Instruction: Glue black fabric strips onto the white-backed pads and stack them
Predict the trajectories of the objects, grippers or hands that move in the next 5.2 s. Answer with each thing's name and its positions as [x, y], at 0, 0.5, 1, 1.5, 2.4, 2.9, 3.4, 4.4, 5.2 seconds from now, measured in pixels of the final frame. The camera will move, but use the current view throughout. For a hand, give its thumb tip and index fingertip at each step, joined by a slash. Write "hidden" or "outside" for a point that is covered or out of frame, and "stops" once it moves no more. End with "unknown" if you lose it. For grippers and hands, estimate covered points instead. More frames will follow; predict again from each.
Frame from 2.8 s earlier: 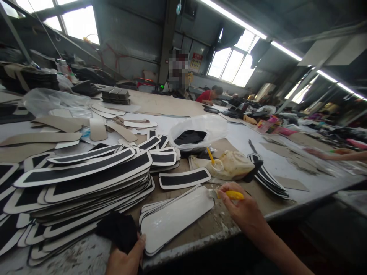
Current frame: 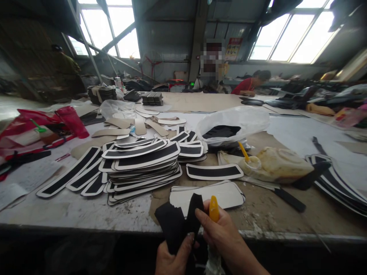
yellow-handled glue brush: [214, 225] [222, 218] [273, 206] [188, 193] [186, 195] [243, 189] [238, 187] [254, 198] [257, 202]
bunch of black fabric strips: [172, 225] [153, 223] [133, 220] [148, 202] [160, 193] [161, 192] [159, 194] [153, 197] [144, 200]
black fabric strip: [194, 218] [198, 217] [256, 218] [190, 206] [194, 206] [204, 200] [203, 201] stops
white rounded pad: [208, 199] [208, 199] [208, 199] [208, 199] [208, 199] [208, 199] [208, 199] [201, 202] [200, 202]
right hand: [197, 208]/[200, 215] [205, 201]/[209, 212] [242, 201]/[246, 209] [186, 206]/[191, 205] [190, 203]/[193, 203] [234, 190]/[239, 195] [231, 188]/[235, 190] [243, 191]/[245, 201] [234, 190]/[242, 200]

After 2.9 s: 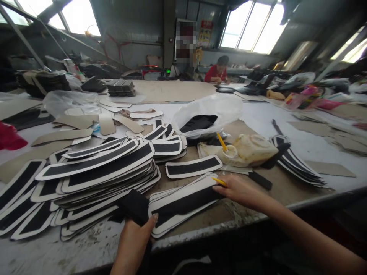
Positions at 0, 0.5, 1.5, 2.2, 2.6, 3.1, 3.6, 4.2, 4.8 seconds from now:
yellow-handled glue brush: [224, 184] [218, 181] [234, 191] [238, 198] [231, 195] [225, 192] [242, 194] [243, 214] [246, 225]
bunch of black fabric strips: [135, 208] [131, 212] [121, 222] [108, 230] [111, 230] [117, 223] [111, 226] [98, 252] [99, 260]
black fabric strip: [186, 205] [185, 204] [183, 208] [181, 211] [180, 208] [180, 204] [190, 201] [184, 218] [186, 227]
white rounded pad: [186, 205] [186, 205] [183, 208] [181, 211] [181, 208] [181, 204] [192, 201] [186, 217] [188, 225]
right hand: [215, 186]/[221, 191] [212, 184]/[216, 185] [223, 186]/[226, 196] [215, 189]/[223, 198] [214, 188]/[217, 192] [212, 187]/[215, 172] [220, 182]/[221, 186] [221, 194]/[222, 196] [223, 204]/[228, 208]

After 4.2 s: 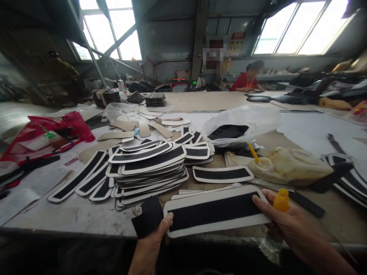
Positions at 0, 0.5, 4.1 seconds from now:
yellow-handled glue brush: [278, 222] [282, 233] [263, 206]
bunch of black fabric strips: [149, 218] [146, 225] [167, 218]
black fabric strip: [214, 212] [216, 220] [213, 217]
white rounded pad: [216, 212] [217, 220] [212, 218]
left hand: [174, 212]/[169, 209] [169, 215]/[157, 207] [183, 212]/[173, 220]
right hand: [253, 198]/[254, 202] [255, 207]/[260, 215] [253, 200]/[248, 196]

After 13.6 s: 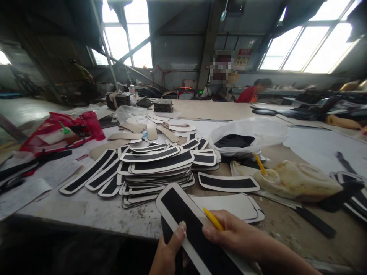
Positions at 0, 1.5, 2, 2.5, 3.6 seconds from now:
yellow-handled glue brush: [218, 225] [202, 143] [218, 155] [255, 188] [286, 164]
bunch of black fabric strips: [169, 235] [130, 177] [110, 184] hidden hidden
black fabric strip: [198, 235] [150, 156] stops
white rounded pad: [198, 235] [150, 157] [150, 154] stops
left hand: [184, 223]/[187, 231] [132, 151]/[128, 158] [126, 169]/[123, 172] unknown
right hand: [206, 231]/[202, 243] [194, 142]/[199, 148] [209, 153]/[216, 162] [242, 166]/[239, 177] [286, 159]/[284, 162]

